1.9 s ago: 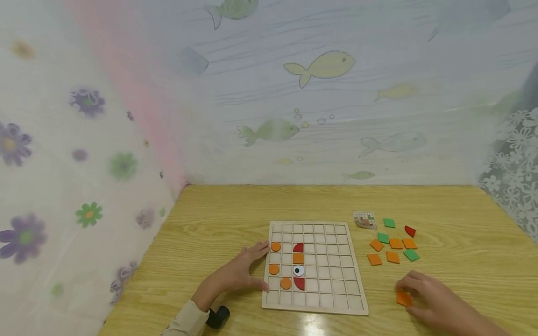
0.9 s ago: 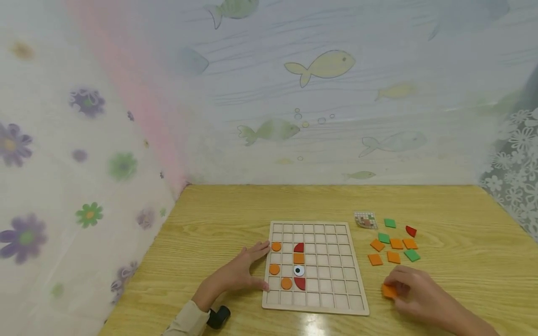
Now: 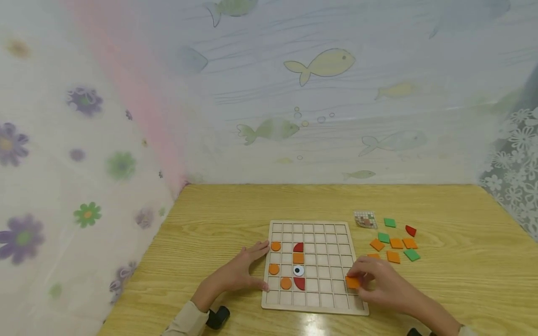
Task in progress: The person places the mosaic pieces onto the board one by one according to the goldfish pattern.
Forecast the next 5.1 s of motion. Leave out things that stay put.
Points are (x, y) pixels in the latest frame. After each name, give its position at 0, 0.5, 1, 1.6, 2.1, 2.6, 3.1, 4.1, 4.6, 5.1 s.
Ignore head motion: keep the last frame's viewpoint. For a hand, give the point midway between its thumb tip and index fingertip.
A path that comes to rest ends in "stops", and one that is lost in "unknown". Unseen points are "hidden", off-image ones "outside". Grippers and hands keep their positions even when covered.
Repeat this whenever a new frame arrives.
orange square tile: (353, 283) (333, 284) (317, 284) (312, 285) stops
right hand: (349, 284) (329, 285) (314, 287) (308, 285) (307, 285) (317, 277) (337, 265) (366, 260) (369, 261) (371, 264)

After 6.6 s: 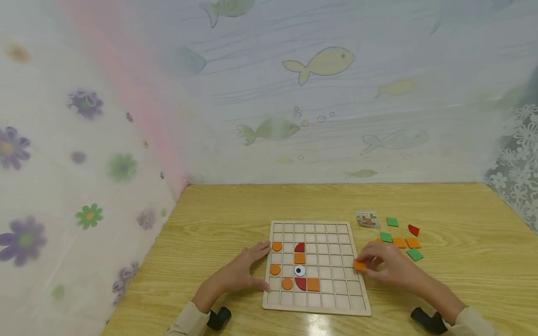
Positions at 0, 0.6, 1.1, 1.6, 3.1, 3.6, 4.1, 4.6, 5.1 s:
orange square tile: (360, 265) (345, 273) (336, 279) (327, 285) stops
right hand: (356, 267) (342, 274) (331, 280) (323, 286) (379, 262) (386, 259) stops

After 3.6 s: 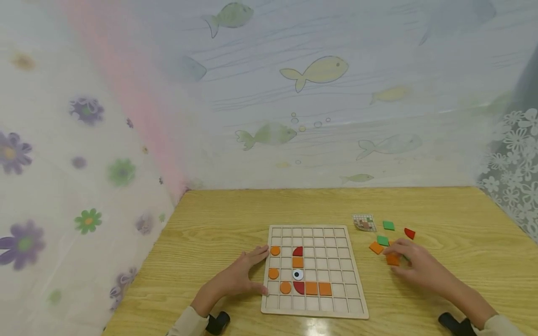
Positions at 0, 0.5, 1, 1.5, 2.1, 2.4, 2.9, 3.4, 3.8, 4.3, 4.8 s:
orange square tile: (393, 259) (392, 260) (391, 262) (390, 263) (379, 263) (368, 264) (350, 266) (331, 269) (317, 273) (310, 276) (310, 275)
right hand: (382, 262) (386, 262) (386, 262) (385, 263) (373, 264) (364, 266) (347, 269) (326, 271) (313, 276) (307, 276) (308, 276)

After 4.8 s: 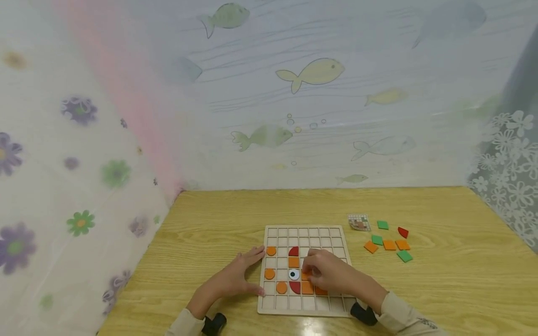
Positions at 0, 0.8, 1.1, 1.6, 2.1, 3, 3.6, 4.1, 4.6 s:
orange square tile: (403, 245) (403, 245) (403, 245) (403, 245) (403, 245) (402, 244) (403, 244) (394, 245) (378, 248)
right hand: (304, 275) (344, 262) (361, 257) (384, 247) (399, 244) (398, 246) (400, 248) (391, 246) (374, 250)

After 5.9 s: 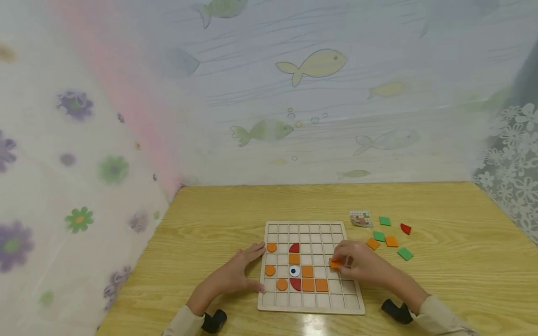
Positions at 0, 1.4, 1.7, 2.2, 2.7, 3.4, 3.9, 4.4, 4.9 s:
orange square tile: (335, 264) (320, 271) stops
orange square tile: (373, 244) (373, 244) (373, 244) (373, 244) (372, 242) (371, 242) (369, 243) (366, 245) (358, 248)
right hand: (333, 266) (321, 270) (337, 258) (363, 247) (367, 245) (369, 245) (367, 245) (364, 247) (354, 249)

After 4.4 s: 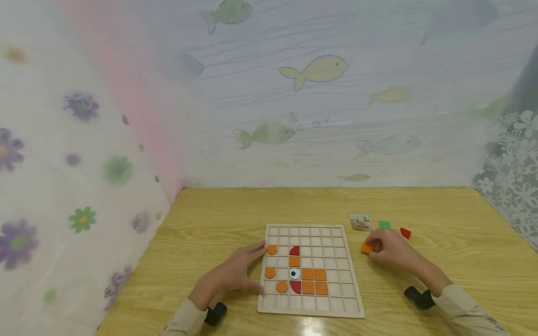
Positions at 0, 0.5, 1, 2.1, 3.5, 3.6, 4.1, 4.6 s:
orange square tile: (367, 248) (358, 251) (339, 252) (311, 261) (306, 262) stops
right hand: (365, 250) (355, 252) (338, 252) (309, 262) (326, 251) (333, 249) (370, 244) (385, 247)

